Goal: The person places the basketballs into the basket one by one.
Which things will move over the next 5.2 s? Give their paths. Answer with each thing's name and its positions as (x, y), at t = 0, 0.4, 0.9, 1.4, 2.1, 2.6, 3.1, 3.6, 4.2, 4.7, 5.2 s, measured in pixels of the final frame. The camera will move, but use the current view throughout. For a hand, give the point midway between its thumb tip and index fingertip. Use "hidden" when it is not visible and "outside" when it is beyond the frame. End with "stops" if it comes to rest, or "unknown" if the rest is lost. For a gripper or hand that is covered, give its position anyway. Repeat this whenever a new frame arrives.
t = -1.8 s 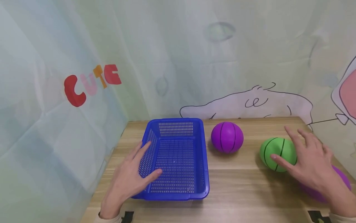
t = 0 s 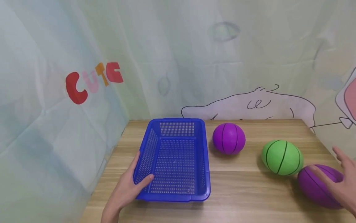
purple basketball: (322, 186) (322, 186) (322, 186) (325, 186) (328, 185) (318, 168) (307, 151) (295, 132) (250, 129) (225, 131) (209, 137)
right hand: (315, 155) (320, 163) (319, 172) (318, 175) (324, 177) unknown

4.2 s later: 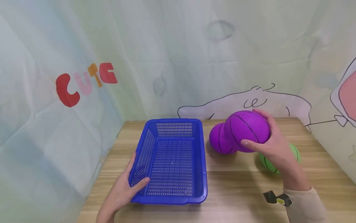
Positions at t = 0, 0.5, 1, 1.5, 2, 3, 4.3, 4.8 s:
purple basketball: (248, 131) (222, 134) (205, 140) (193, 147) (184, 159) (180, 171) stops
right hand: (241, 124) (216, 128) (198, 135) (187, 142) (177, 154) (174, 166) (174, 165) (180, 158)

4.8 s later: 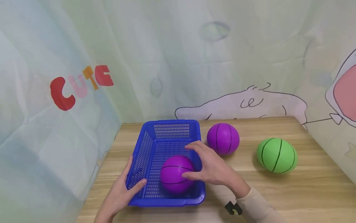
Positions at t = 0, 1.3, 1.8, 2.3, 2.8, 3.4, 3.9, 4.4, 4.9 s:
right hand: (177, 159) (230, 127) (258, 121) (278, 123) (284, 130) (283, 143) (276, 151) (273, 151) (273, 153)

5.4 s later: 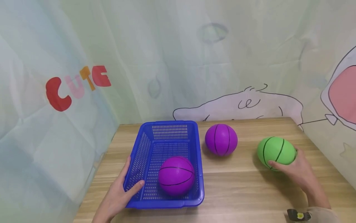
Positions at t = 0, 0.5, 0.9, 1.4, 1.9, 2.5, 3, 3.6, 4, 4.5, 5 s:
green basketball: (276, 153) (271, 139) (254, 127) (225, 119) (199, 120) (185, 125) (176, 134) (177, 140) stops
right hand: (273, 153) (265, 139) (250, 126) (221, 119) (196, 121) (182, 124) (173, 133) (174, 138) (176, 138) (177, 139) (179, 138)

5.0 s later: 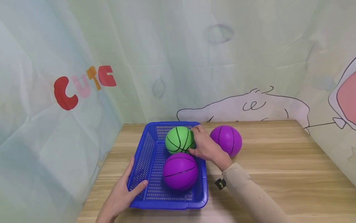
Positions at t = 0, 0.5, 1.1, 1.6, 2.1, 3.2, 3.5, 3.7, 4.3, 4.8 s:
right hand: (183, 139) (185, 130) (194, 121) (209, 112) (226, 111) (229, 131) (226, 137) (224, 138) (222, 139) (220, 140)

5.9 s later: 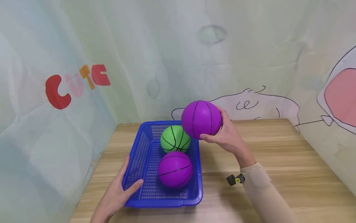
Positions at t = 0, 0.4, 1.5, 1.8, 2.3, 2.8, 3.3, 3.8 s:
purple basketball: (201, 120) (179, 122) (162, 127) (159, 130) (157, 137) (154, 139) (148, 147) (149, 148)
right hand: (199, 121) (178, 121) (162, 125) (160, 127) (156, 132) (153, 134) (154, 137) (157, 136)

